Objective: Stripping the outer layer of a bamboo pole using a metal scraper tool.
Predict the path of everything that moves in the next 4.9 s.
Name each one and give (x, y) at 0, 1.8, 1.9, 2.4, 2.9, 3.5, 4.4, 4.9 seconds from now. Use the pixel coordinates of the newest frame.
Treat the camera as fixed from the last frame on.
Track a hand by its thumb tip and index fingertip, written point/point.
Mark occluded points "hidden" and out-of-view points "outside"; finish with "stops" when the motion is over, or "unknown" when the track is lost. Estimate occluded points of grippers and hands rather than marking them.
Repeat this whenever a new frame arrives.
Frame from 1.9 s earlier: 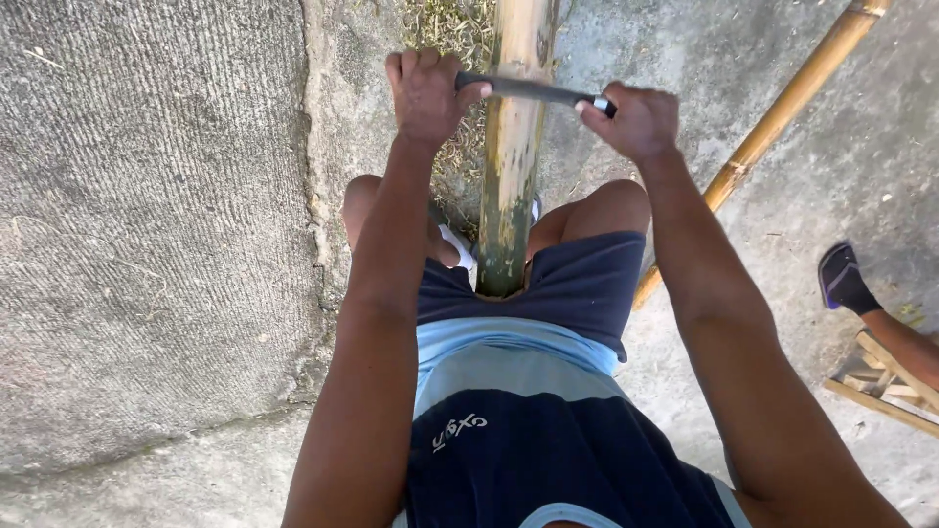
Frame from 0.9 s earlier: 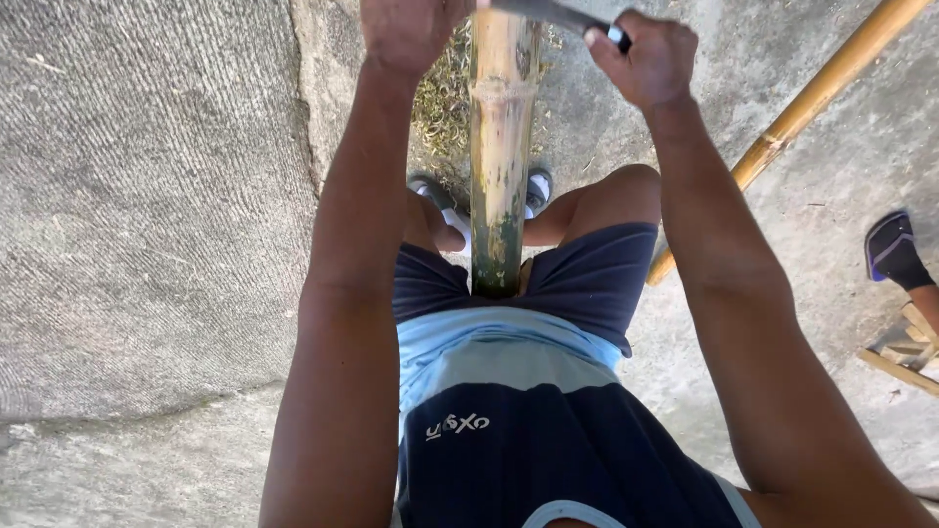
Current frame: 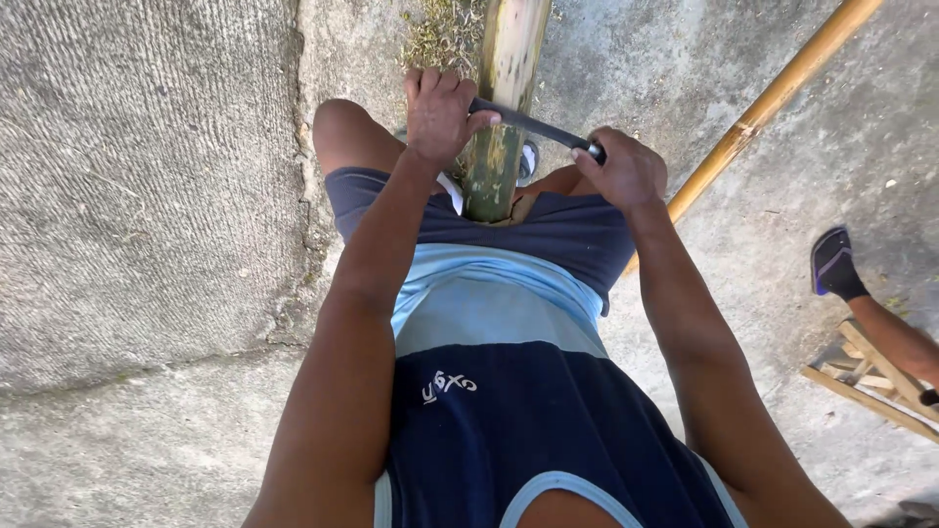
metal scraper blade with black handle: (546, 131) (538, 59) (533, 71) (536, 84) (537, 93) (536, 121) outside outside
right hand: (574, 153)/(593, 154) (499, 55)/(521, 56) (493, 70)/(514, 71) (497, 85)/(520, 87) (502, 94)/(525, 95) (503, 120)/(526, 127) (523, 3)/(546, 9) outside

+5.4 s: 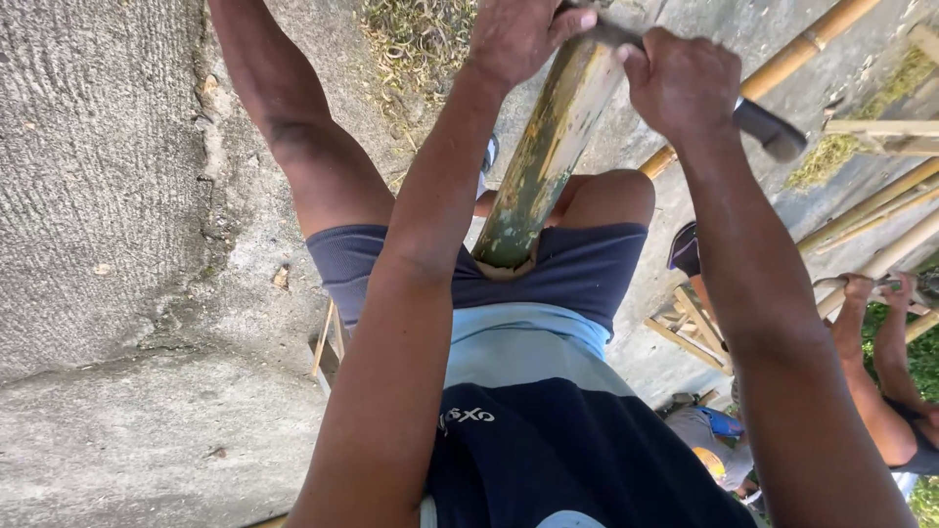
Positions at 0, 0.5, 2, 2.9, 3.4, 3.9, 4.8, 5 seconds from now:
metal scraper blade with black handle: (660, 59) (648, 86) (647, 115) (631, 176) (684, 53) (671, 75) (582, 239) (571, 264)
right hand: (629, 52)/(653, 58) (615, 78)/(640, 91) (610, 106)/(635, 120) (598, 165)/(615, 179) (632, 36)/(655, 46) (620, 60)/(644, 78) (546, 232)/(571, 244) (539, 254)/(564, 263)

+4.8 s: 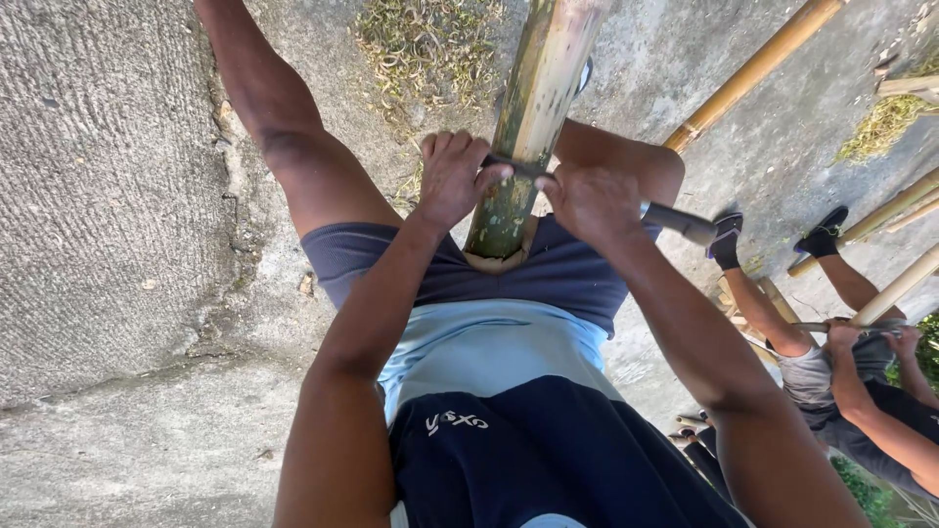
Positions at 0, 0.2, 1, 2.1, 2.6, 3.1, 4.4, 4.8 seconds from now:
metal scraper blade with black handle: (575, 188) (567, 216) (645, 5) (578, 161) (593, 116) (610, 67) (637, 25) (626, 42)
left hand: (511, 173)/(487, 155) (504, 196)/(484, 180) outside (507, 141)/(484, 132) unknown
right hand: (537, 184)/(566, 196) (532, 207)/(561, 217) outside/(630, 7) (543, 154)/(569, 167) unknown

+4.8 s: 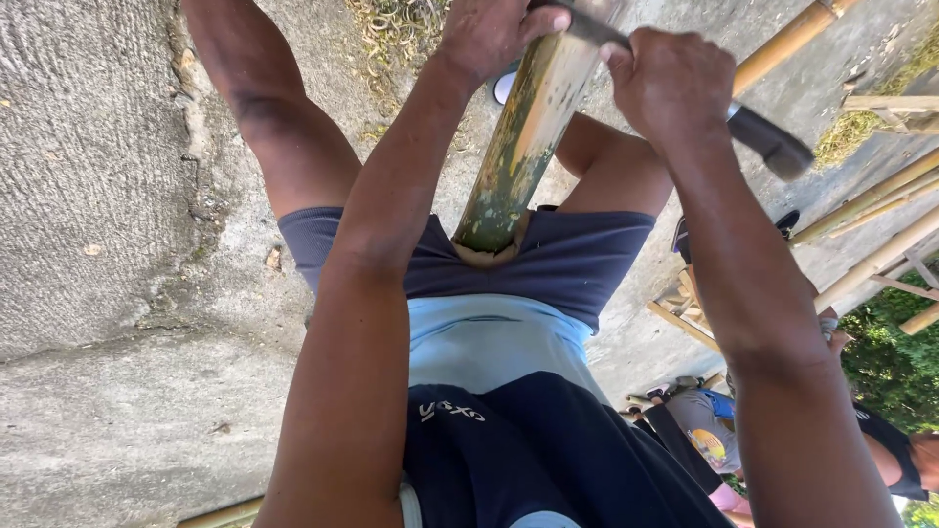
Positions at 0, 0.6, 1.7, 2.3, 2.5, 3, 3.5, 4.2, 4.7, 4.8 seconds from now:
metal scraper blade with black handle: (653, 66) (595, 175) (641, 46) (623, 71) (630, 48) (632, 32) (625, 78) (631, 42) (621, 65) (623, 36)
left hand: (566, 28)/(536, 13) (514, 149)/(484, 127) (508, 8)/(505, 4) (522, 14)/(502, 2) (507, 12)/outside (507, 17)/(500, 3) outside (523, 19)/(503, 17) outside/(498, 13) outside/(494, 15)
right hand: (604, 50)/(635, 62) (546, 166)/(574, 179) (619, 48)/(667, 58) (603, 69)/(648, 75) (603, 64)/(648, 72) (600, 48)/(652, 54) (611, 72)/(656, 79) (608, 54)/(662, 61) (609, 66)/(658, 74) (604, 47)/(656, 54)

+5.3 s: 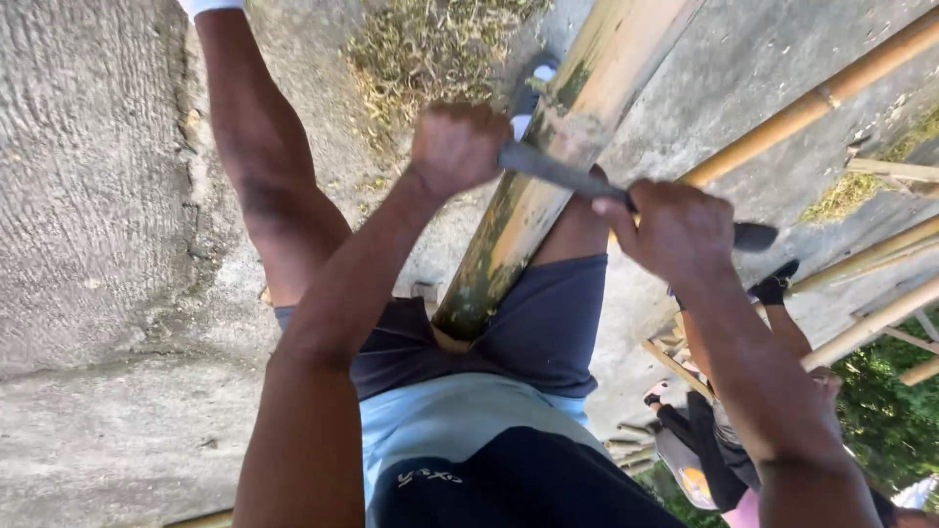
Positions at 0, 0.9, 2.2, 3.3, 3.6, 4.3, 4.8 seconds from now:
metal scraper blade with black handle: (605, 191) (597, 198) (598, 180) (602, 196) (598, 168) (597, 172) (598, 136)
left hand: (522, 120)/(484, 130) (512, 123)/(486, 129) (500, 114)/(482, 126) (502, 113)/(486, 117) (516, 101)/(488, 106) (510, 85)/(488, 101) (506, 77)/(470, 98)
right hand: (600, 197)/(643, 204) (595, 203)/(635, 211) (593, 187)/(637, 198) (596, 198)/(638, 210) (599, 186)/(637, 195) (601, 186)/(634, 189) (600, 163)/(639, 168)

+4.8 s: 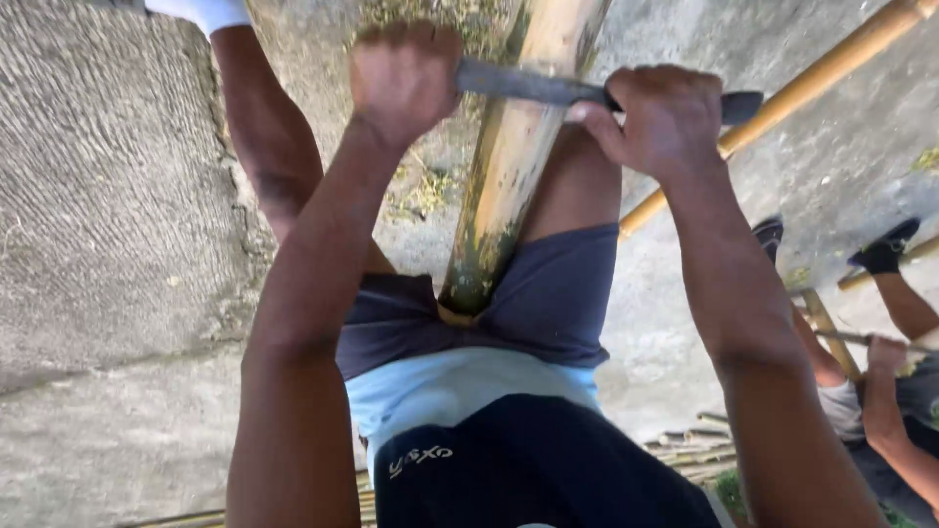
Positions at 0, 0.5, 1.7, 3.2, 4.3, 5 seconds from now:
metal scraper blade with black handle: (572, 91) (575, 141) (570, 61) (561, 106) (554, 114) (562, 130)
left hand: (465, 48)/(435, 75) (473, 79)/(440, 110) (441, 33)/(428, 55) (445, 31)/(431, 56) (452, 59)/(424, 95) (453, 63)/(435, 90)
right hand: (577, 119)/(626, 118) (573, 139)/(620, 141) (575, 89)/(624, 100) (575, 104)/(614, 110) (567, 133)/(597, 125) (572, 127)/(608, 129)

